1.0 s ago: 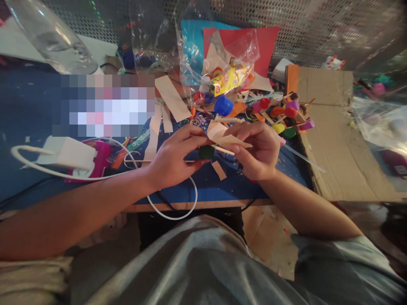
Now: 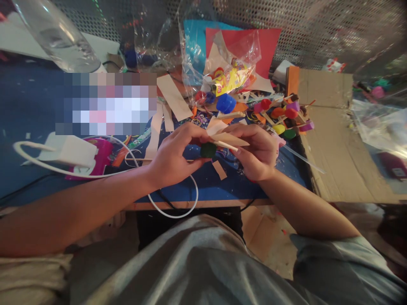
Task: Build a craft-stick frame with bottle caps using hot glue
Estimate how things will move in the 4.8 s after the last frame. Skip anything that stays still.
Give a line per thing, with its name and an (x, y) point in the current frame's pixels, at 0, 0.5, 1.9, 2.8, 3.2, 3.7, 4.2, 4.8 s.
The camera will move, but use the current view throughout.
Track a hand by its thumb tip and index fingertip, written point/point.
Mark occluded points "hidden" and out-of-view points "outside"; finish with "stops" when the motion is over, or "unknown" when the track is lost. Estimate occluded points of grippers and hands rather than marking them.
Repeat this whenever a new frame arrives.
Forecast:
craft-stick frame with green and blue bottle caps: (216, 128) (217, 129) (214, 134) (215, 137) (215, 136) (214, 136) (214, 136) (215, 139)
tan paper piece: (222, 133) (219, 132) (216, 136) (216, 138) (216, 136) (215, 137) (216, 138) (217, 141)
left hand: (209, 157)/(209, 141) (210, 156)/(217, 137) (213, 167)/(211, 131) (215, 172)/(214, 134) (216, 172)/(211, 136) (217, 173)/(209, 136) (218, 174)/(211, 141) (218, 175)/(215, 146)
right hand: (232, 153)/(226, 139) (225, 154)/(217, 143) (217, 144)/(219, 148) (219, 145)/(223, 151) (220, 143)/(226, 150) (220, 140)/(222, 147) (241, 133)/(222, 135) (216, 151)/(218, 143)

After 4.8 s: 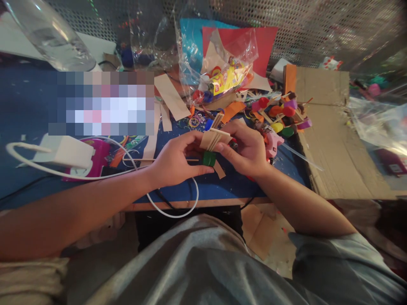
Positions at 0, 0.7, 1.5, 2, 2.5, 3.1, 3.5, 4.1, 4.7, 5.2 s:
left hand: (216, 174)/(213, 145) (216, 176)/(213, 149) (211, 166)/(212, 149) (215, 169)/(221, 154) (214, 170)/(223, 157) (215, 172)/(222, 156) (216, 171)/(218, 153) (214, 171)/(220, 153) (216, 170)/(207, 136) (217, 175)/(211, 142)
right hand: (214, 150)/(216, 142) (219, 146)/(217, 139) (214, 154)/(214, 146) (241, 138)/(231, 129) (221, 135)/(226, 144) (221, 137)/(227, 145) (224, 135)/(227, 144) (219, 141)/(224, 148) (228, 140)/(225, 138) (223, 139)/(224, 141)

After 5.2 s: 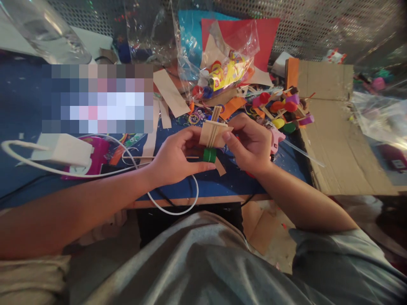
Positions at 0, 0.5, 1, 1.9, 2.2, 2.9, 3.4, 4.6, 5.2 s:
craft-stick frame with green and blue bottle caps: (212, 132) (213, 133) (212, 130) (222, 132) (223, 131) (231, 138) (231, 139) (214, 126) (207, 123)
tan paper piece: (215, 134) (215, 134) (216, 134) (221, 146) (221, 146) (223, 162) (223, 162) (212, 131) (204, 119)
left hand: (217, 172)/(210, 138) (218, 173)/(210, 138) (217, 168)/(213, 142) (215, 171)/(224, 158) (215, 174)/(224, 159) (218, 177)/(229, 165) (218, 178)/(228, 165) (215, 171)/(208, 139) (212, 161)/(202, 127)
right hand: (223, 135)/(224, 138) (221, 135)/(221, 138) (249, 131)/(226, 129) (220, 141)/(229, 155) (219, 141)/(228, 155) (223, 151)/(223, 154) (221, 152)/(219, 154) (241, 122)/(235, 126) (215, 144)/(216, 136)

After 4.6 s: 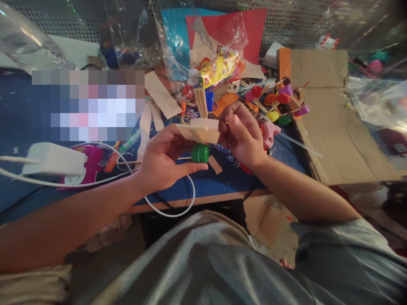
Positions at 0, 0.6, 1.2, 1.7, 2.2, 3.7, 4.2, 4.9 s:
craft-stick frame with green and blue bottle caps: (203, 125) (196, 123) (196, 125) (201, 132) (202, 135) (198, 130) stops
tan paper piece: (202, 130) (193, 119) (195, 122) (203, 132) (204, 135) (199, 131) stops
left hand: (208, 172)/(198, 140) (204, 161)/(192, 128) (206, 160)/(191, 126) (210, 168)/(198, 134) (210, 171)/(200, 135) (211, 168)/(201, 132) stops
right hand: (228, 120)/(225, 124) (205, 144)/(207, 135) (210, 134)/(210, 135) (203, 142)/(207, 142) (203, 141)/(210, 146) (222, 128)/(211, 130) (211, 136)/(208, 129) (202, 146)/(206, 135)

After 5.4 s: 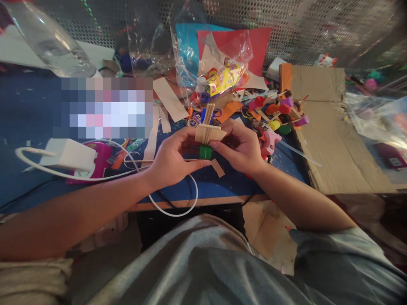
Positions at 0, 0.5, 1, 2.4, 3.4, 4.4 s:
craft-stick frame with green and blue bottle caps: (206, 133) (204, 122) (196, 126) (202, 124) stops
tan paper piece: (210, 134) (217, 122) (230, 124) (214, 133) (212, 134) (211, 136)
left hand: (216, 166)/(205, 139) (208, 153)/(198, 127) (184, 133)/(185, 119) (203, 158)/(193, 124) (196, 143)/(192, 142) (199, 136)/(193, 131)
right hand: (208, 146)/(221, 145) (219, 130)/(226, 132) (232, 125)/(231, 119) (218, 139)/(225, 140) (212, 144)/(219, 139) (217, 139)/(217, 132)

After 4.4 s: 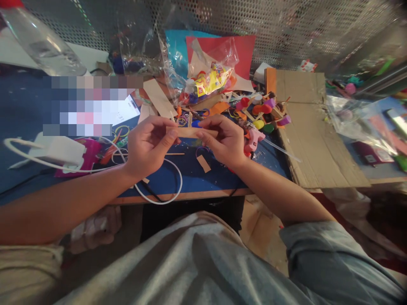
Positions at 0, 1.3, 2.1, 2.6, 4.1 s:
tan paper piece: (192, 132) (191, 140) (191, 139) (193, 139) (192, 150)
left hand: (180, 131)/(176, 128) (188, 142)/(188, 136) (186, 142)/(187, 137) (188, 142)/(186, 133) (197, 154)/(190, 155)
right hand: (196, 134)/(199, 129) (194, 137)/(193, 137) (194, 138)/(194, 132) (195, 136)/(198, 137) (200, 156)/(190, 141)

